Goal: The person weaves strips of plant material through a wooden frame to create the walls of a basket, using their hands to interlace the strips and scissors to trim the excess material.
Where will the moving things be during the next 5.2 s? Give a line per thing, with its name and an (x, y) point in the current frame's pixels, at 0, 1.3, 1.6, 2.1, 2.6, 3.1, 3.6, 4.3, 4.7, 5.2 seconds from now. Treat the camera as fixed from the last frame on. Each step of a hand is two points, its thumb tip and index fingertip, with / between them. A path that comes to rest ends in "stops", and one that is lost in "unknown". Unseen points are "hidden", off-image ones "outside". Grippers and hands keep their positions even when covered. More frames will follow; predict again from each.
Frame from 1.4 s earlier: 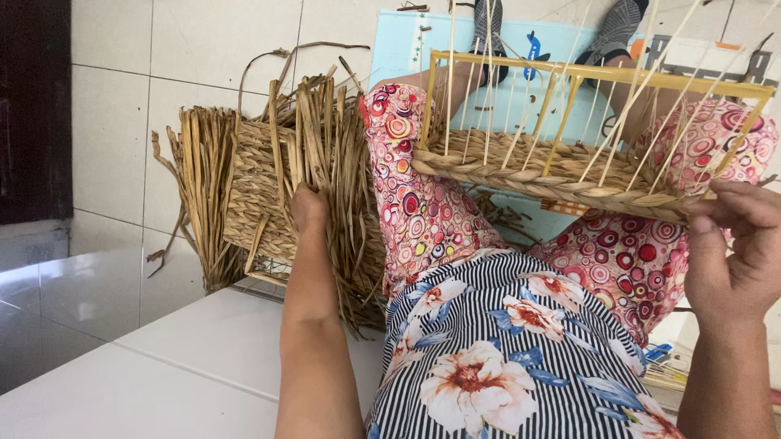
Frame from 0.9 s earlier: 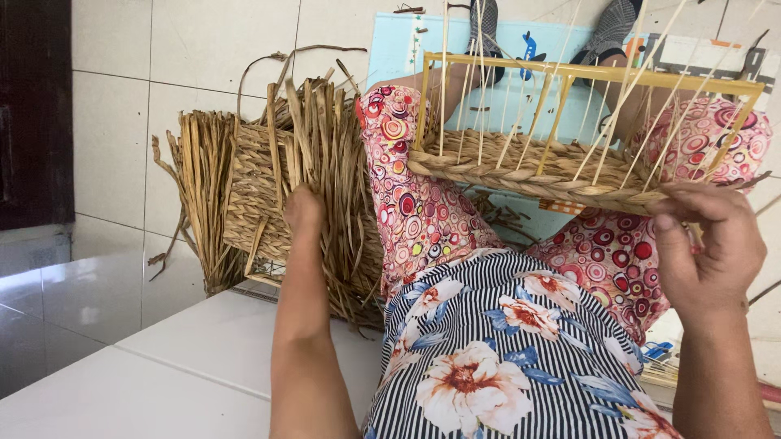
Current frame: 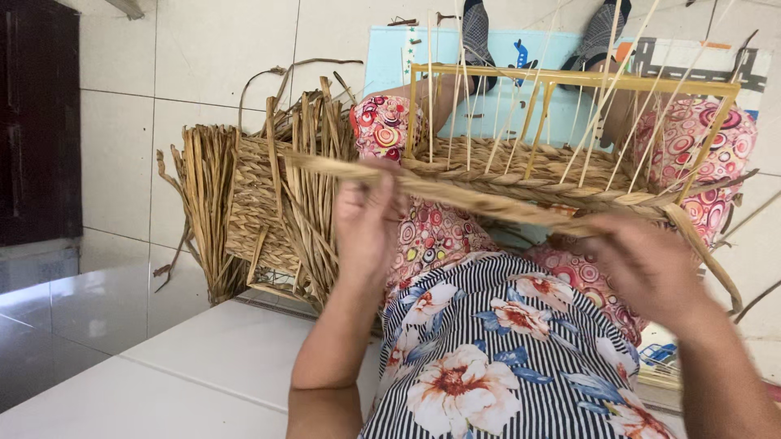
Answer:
partly woven basket with yellow frame: (564, 144) (533, 132) (536, 131) (539, 130) (530, 132) (553, 88) (594, 124) (573, 146) stops
dried plant strip: (451, 195) (681, 191) (696, 186) (755, 193) outside outside (654, 116) (623, 177) (612, 165) (662, 229)
dried plant strip: (702, 250) (704, 248) (685, 227) (686, 234) (692, 212) (757, 160) (611, 232) (668, 280) (671, 281) (689, 286)
left hand: (389, 169)/(388, 164) (657, 177)/(660, 162) (647, 193)/(647, 184) (682, 194)/(684, 190) (678, 200)/(682, 186) (722, 108)/(715, 115) (500, 151)/(502, 155) (480, 186)/(480, 182) (487, 184)/(488, 178) (491, 177)/(490, 158)
right hand: (584, 249)/(582, 224) (682, 198)/(677, 186) (666, 202)/(670, 197) (693, 217)/(693, 219) (703, 201)/(719, 198) outside (681, 151)/(670, 136) (504, 188)/(497, 178) (515, 204)/(501, 193) (539, 216)/(538, 195)

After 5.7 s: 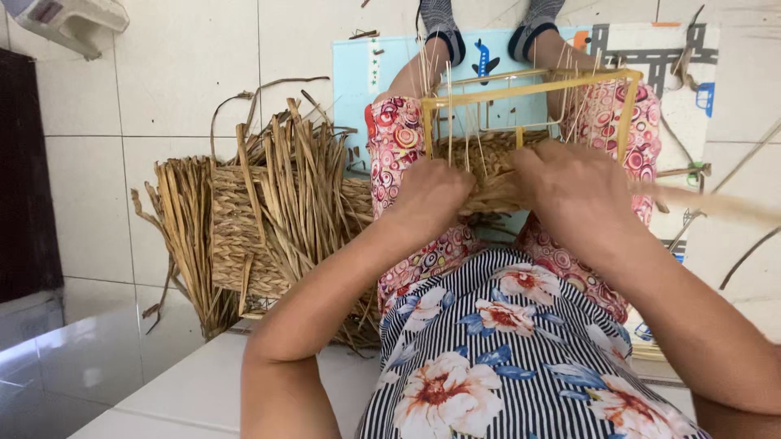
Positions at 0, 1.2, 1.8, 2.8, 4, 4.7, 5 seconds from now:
dried plant strip: (671, 195) (560, 96) (621, 79) (632, 74) (640, 70) (653, 168) (640, 165)
left hand: (463, 201)/(462, 196) (459, 207)/(456, 195) (462, 199)/(463, 188) (454, 182)/(446, 180) (478, 192)/(474, 185) (474, 188)/(463, 186) (474, 189)/(463, 184)
right hand: (530, 191)/(528, 180) (475, 193)/(476, 187) (478, 193)/(481, 182) (476, 166)/(486, 155) (488, 176)/(492, 151) (492, 202)/(502, 190) (537, 230)/(537, 215)

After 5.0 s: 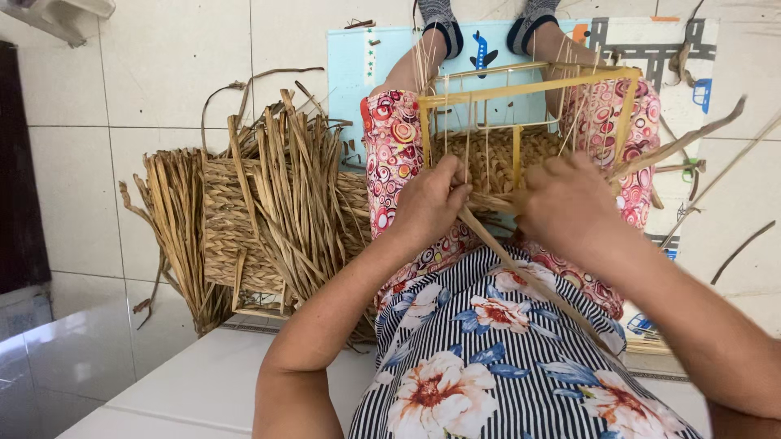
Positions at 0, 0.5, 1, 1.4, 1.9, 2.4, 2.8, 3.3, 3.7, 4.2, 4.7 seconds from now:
dried plant strip: (635, 165) (645, 213) (678, 194) (640, 235) (541, 228) (608, 255) (640, 150) (656, 233) (622, 125) (360, 75) (523, 142)
dried plant strip: (537, 283) (544, 283) (695, 212) (650, 201) (663, 193) (661, 221) (664, 176) (665, 184) (500, 231) (569, 281) (571, 280)
left hand: (469, 188)/(458, 183) (463, 181)/(466, 152) (487, 204)/(487, 189) (484, 194)/(478, 192) (484, 191)/(483, 188) (494, 180)/(494, 173) (504, 193)/(502, 187) (505, 202)/(503, 182) (505, 186)/(502, 172) (494, 181)/(490, 177) (506, 188)/(507, 184)
right hand: (531, 229)/(532, 214) (691, 258)/(692, 218) (569, 185)/(560, 168) (497, 196)/(495, 184) (542, 191)/(547, 171) (526, 227)/(534, 216) (534, 200)/(537, 192) (517, 180)/(529, 189) (505, 239)/(513, 231) (510, 153)/(518, 144) (584, 172)/(581, 152)

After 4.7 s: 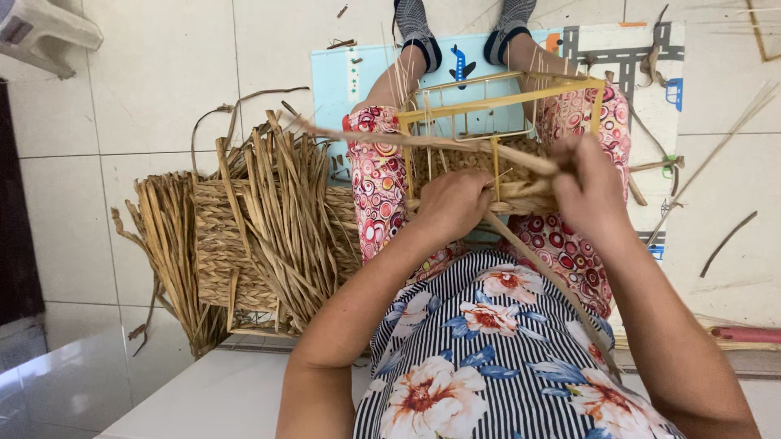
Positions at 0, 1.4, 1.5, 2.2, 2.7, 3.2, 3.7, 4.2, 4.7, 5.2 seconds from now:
partly woven basket with yellow frame: (500, 149) (500, 152) (500, 149) (494, 149) (493, 147) (491, 149) (490, 151) (482, 152) (478, 149) (485, 147)
dried plant strip: (500, 149) (601, 175) (654, 190) (612, 287) (630, 208) (656, 203) (568, 315) (560, 298) (558, 272) (686, 209)
dried plant strip: (555, 280) (557, 285) (557, 282) (557, 288) (524, 273) (611, 172) (635, 181) (664, 208) (661, 258) hidden
left hand: (487, 194)/(488, 190) (487, 195)/(485, 193) (487, 193)/(486, 191) (494, 209)/(495, 201) (513, 192)/(512, 188) (507, 182)/(517, 181) (504, 201)/(503, 197) (501, 200)/(505, 193) (513, 189)/(513, 181) (521, 195)/(518, 187)
right hand: (561, 175)/(556, 156) (639, 182)/(654, 188) (672, 195)/(682, 205) (668, 320)/(648, 310) (519, 309)/(515, 263) (564, 209)/(570, 210) (516, 205)/(511, 191) (561, 184)/(560, 170) (526, 261)/(546, 239) (557, 196)/(562, 190)

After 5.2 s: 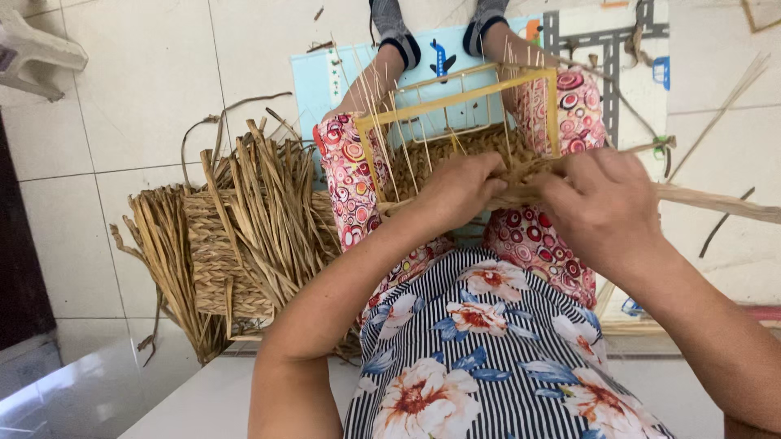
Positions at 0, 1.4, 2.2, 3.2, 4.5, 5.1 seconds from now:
dried plant strip: (665, 193) (639, 152) (680, 223) (656, 238) (588, 169) (583, 177)
dried plant strip: hidden (567, 287) (598, 291) (663, 245) (595, 273) (569, 258)
left hand: (503, 188)/(499, 180) (504, 185)/(509, 185) (514, 169)/(508, 152) (526, 194)/(523, 193) (534, 175)/(536, 168) (253, 195)/(256, 191)
right hand: (535, 187)/(538, 181) (556, 185)/(548, 178) (548, 195)/(560, 185) (551, 178)/(564, 169) (567, 183)/(556, 170) (577, 160)/(600, 129)

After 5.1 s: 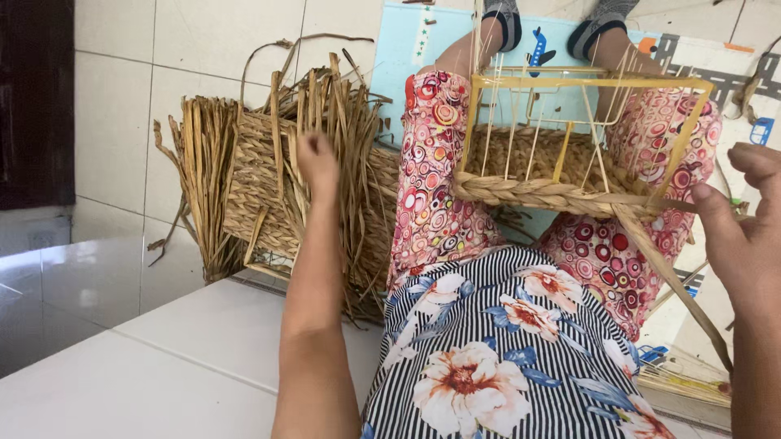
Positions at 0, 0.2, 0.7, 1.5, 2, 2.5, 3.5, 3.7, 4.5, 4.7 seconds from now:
partly woven basket with yellow frame: (571, 146) (571, 146) (572, 146) (574, 143) (580, 143) (580, 143) (548, 137) stops
dried plant strip: (689, 207) (702, 204) (717, 215) (734, 213) (730, 212) (757, 216) outside outside outside (777, 188)
dried plant strip: hidden hidden hidden (296, 151) (435, 198) (705, 209) outside outside (759, 230) (753, 239)
left hand: (321, 130)/(323, 127) (328, 185)/(326, 181) (330, 176)/(321, 174) (299, 136)/(298, 148) (381, 178)/(374, 175) (508, 179)/(512, 165) (633, 192)/(624, 187) (643, 202)/(634, 174) (611, 210)/(612, 210) (619, 195)/(625, 180)
right hand: (695, 188)/(734, 162) (686, 199)/(710, 180) (665, 220)/(678, 210) (619, 218)/(625, 210) (575, 251)/(570, 237) (679, 256)/(690, 228) (671, 224)/(672, 211) (669, 210)/(669, 207) (621, 205)/(631, 199) (635, 213)/(636, 200)

